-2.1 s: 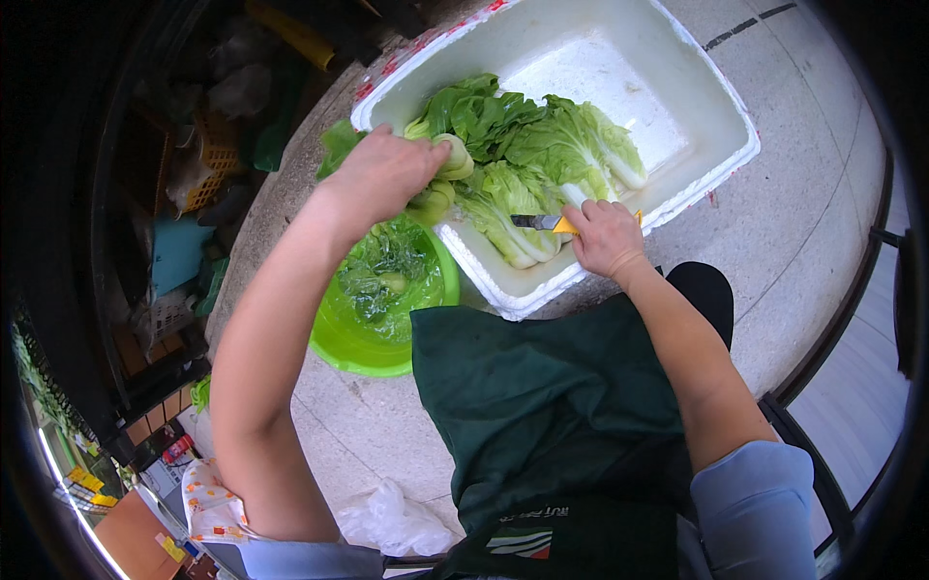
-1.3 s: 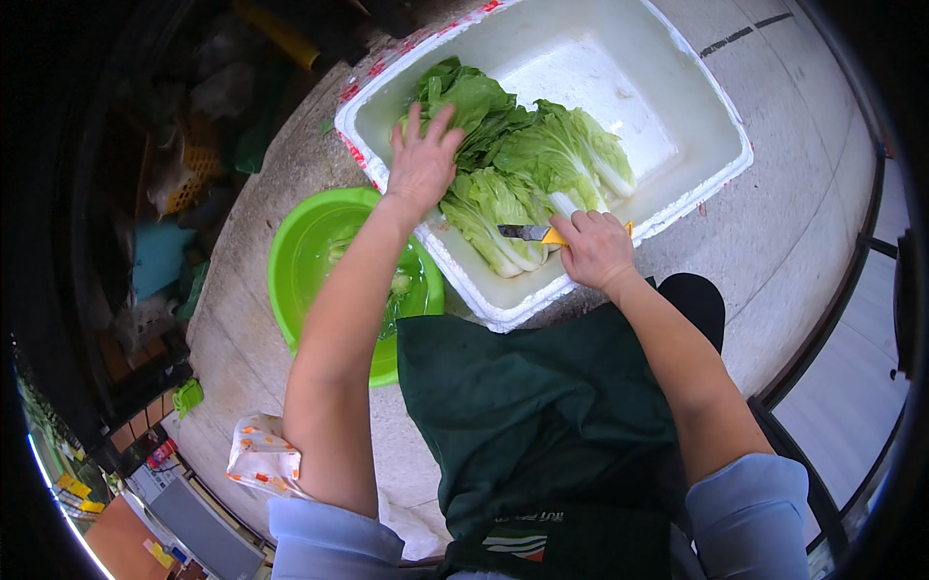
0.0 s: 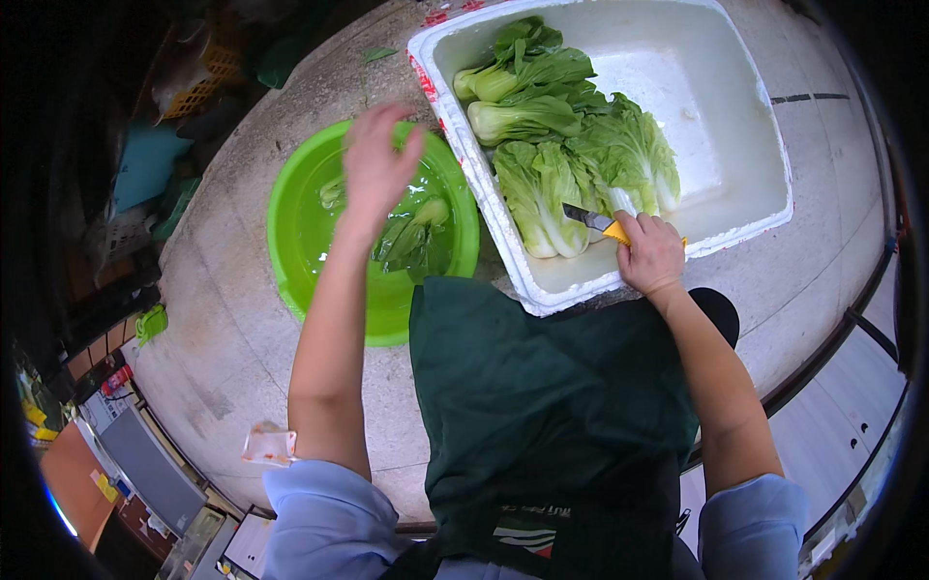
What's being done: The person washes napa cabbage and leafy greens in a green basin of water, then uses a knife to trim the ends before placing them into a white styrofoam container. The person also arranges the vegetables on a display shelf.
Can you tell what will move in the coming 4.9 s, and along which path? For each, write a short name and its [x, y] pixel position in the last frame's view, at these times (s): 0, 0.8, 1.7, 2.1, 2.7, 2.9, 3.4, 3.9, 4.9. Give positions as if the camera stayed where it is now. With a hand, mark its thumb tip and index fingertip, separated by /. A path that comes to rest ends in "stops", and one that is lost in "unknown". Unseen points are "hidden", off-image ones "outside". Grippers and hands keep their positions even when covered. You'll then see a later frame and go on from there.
bunch of bok choy: [406, 232] [381, 221] [376, 213] [364, 226] [367, 139] [501, 84] [531, 72] [536, 77] [526, 81]
left hand: [419, 129]/[405, 109] [375, 211]/[371, 208] [331, 202]/[345, 203] [336, 212]/[321, 214] [285, 124]/[300, 113] [394, 45]/[423, 44] [446, 52]/[466, 57] [500, 126]/[514, 88] [591, 330]/[589, 297]

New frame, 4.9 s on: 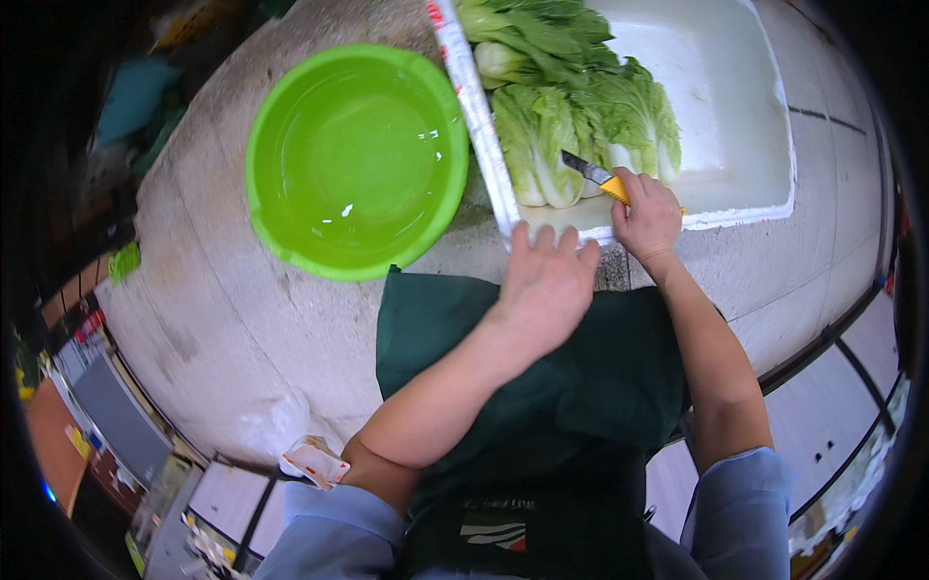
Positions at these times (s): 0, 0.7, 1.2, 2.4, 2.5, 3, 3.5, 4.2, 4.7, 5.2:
yellow utility knife: [608, 181] [654, 280] [831, 495] [751, 512] [733, 530] hidden hidden hidden hidden hidden
left hand: [576, 283]/[577, 249] [518, 367]/[519, 337] [266, 531]/[273, 519] [271, 578]/[277, 573] [271, 567]/[277, 563] [188, 508]/[193, 501] [53, 454]/[54, 438] unknown
right hand: [618, 200]/[616, 174] [666, 308]/[671, 266] [806, 530]/[832, 484] [724, 538]/[741, 509] [697, 556]/[720, 524] unknown

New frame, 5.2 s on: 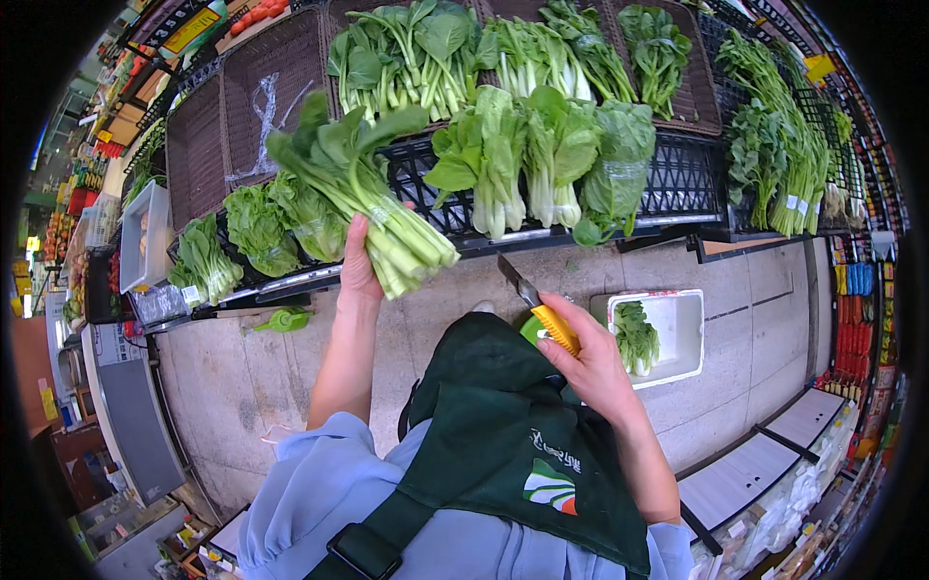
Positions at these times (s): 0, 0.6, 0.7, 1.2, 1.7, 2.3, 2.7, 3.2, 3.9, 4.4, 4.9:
yellow utility knife: [541, 310] [608, 405] [613, 413] [627, 418] [637, 407] [696, 419] [672, 381] [605, 423] [703, 518] [628, 466] [593, 448]
bunch of choy sum: [363, 196] [558, 287] [570, 297] [601, 331] [602, 341] [602, 327] [616, 305] [629, 286] [589, 330] [541, 342] [547, 352]
clear plastic wrap strip: [380, 212] [550, 317] [556, 327] [591, 360] [589, 364] [591, 351] [622, 363] [616, 388] [719, 439] [614, 423] [569, 420]
left hand: [359, 217]/[386, 197] [507, 299]/[592, 314] [525, 310]/[598, 325] [593, 359]/[622, 350] [596, 360]/[613, 357] [589, 338]/[613, 361] [634, 348]/[640, 328] [629, 274]/[660, 295] [590, 323]/[607, 354] [552, 347]/[545, 352] [552, 362]/[541, 352]
right hand: [544, 345]/[549, 298] [607, 432]/[620, 400] [610, 438]/[624, 407] [619, 441]/[641, 415] [627, 430]/[647, 408] [676, 416]/[704, 390] [657, 389]/[671, 390] [621, 426]/[628, 428] [703, 494]/[699, 499] [618, 452]/[619, 458] [580, 437]/[581, 442]

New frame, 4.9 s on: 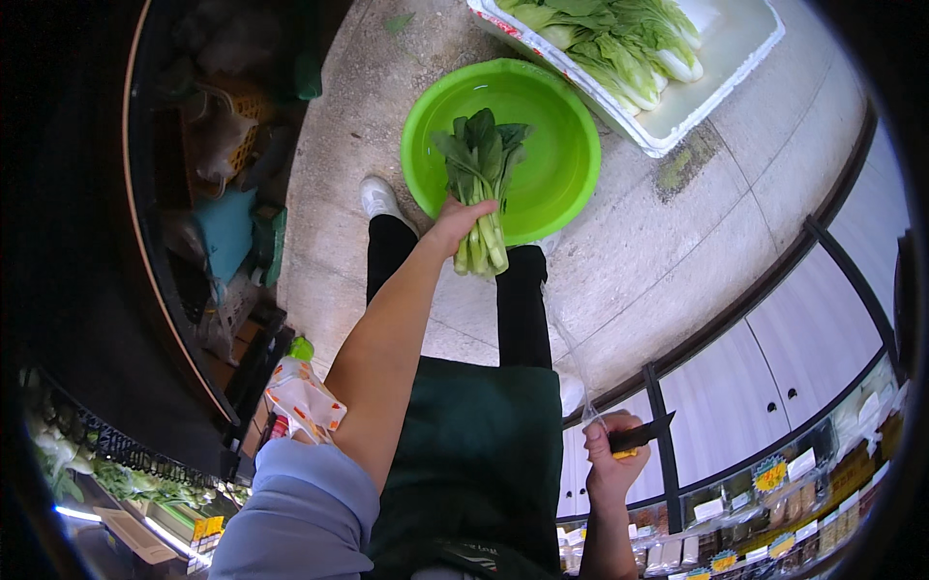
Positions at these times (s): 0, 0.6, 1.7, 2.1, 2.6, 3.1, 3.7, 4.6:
bunch of choy sum: [478, 186] [479, 175] [501, 126] stops
clear plastic wrap strip: [569, 355] [559, 339] [122, 439] [86, 440] [86, 429] stops

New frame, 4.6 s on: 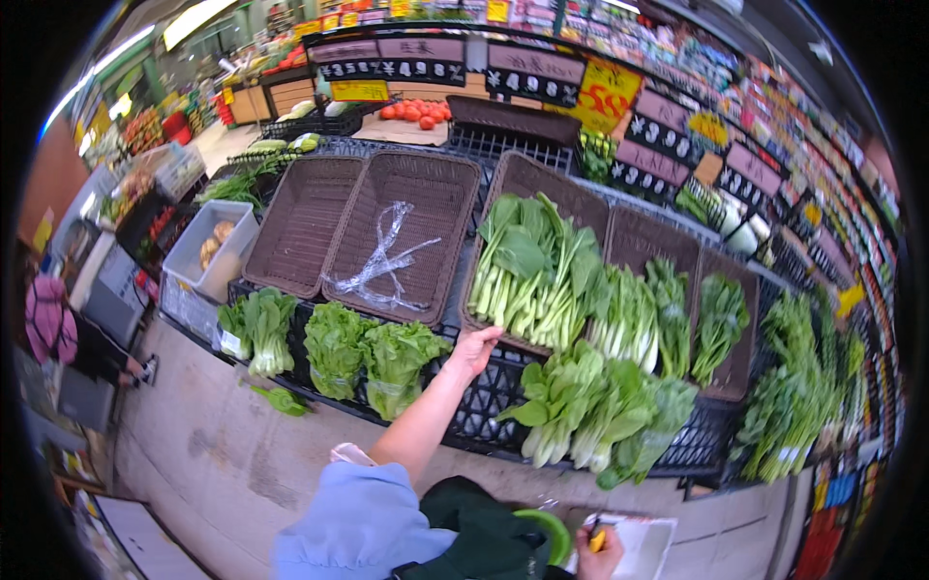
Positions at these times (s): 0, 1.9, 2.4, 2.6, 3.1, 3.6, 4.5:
yellow utility knife: [597, 536] [595, 545] outside outside hidden hidden outside
brown wicker basket of choy sum: [537, 258] [508, 247] [568, 497] [575, 563] outside outside outside
left hand: [497, 328]/[490, 313] [412, 307]/[427, 280] [432, 569]/[458, 531] outside outside outside outside
right hand: [578, 533]/[586, 531] [579, 541]/[586, 536] outside/[606, 562] outside outside outside outside

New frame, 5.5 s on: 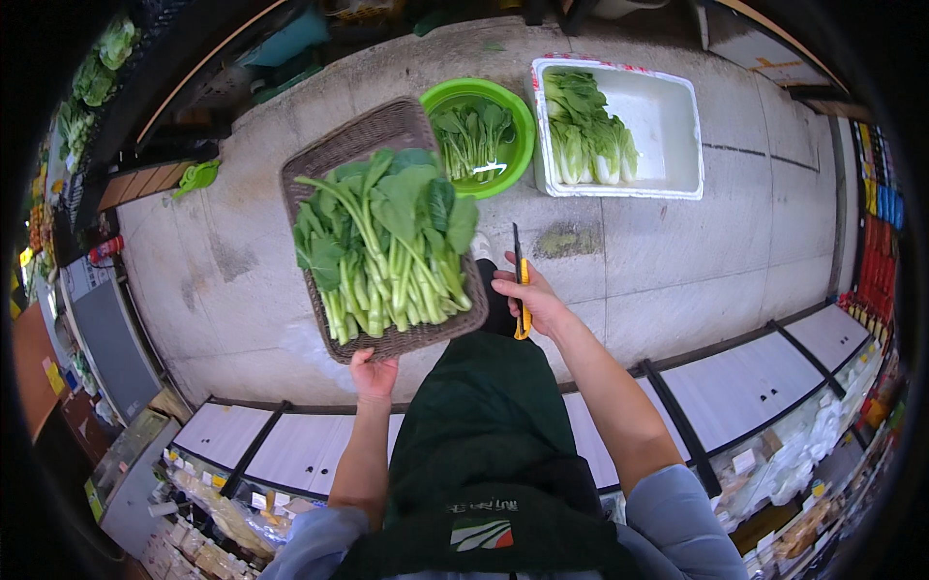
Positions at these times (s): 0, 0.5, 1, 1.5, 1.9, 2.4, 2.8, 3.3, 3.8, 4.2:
yellow utility knife: [521, 284] [561, 210] [545, 162] [547, 174] [537, 169] [532, 167] [531, 167] [533, 166] [533, 166] [550, 166]
brown wicker basket of choy sum: [383, 232] [356, 218] [371, 196] [375, 185] stops
left hand: [368, 351]/[369, 324] [364, 297]/[360, 283] [379, 250]/[375, 242] [428, 231]/[430, 230] [479, 288]/[444, 264] [464, 308]/[442, 278] [469, 309]/[448, 283] [459, 302]/[451, 277] [435, 258]/[429, 239] [480, 220]/[482, 205]
right hand: [498, 287]/[507, 260] [556, 218]/[554, 202] [545, 170]/[546, 153] [550, 172]/[544, 162] [545, 167]/[541, 160] [542, 167]/[540, 162] [541, 166]/[539, 163] [543, 166]/[542, 163] [543, 166]/[542, 162] [557, 173]/[556, 160]

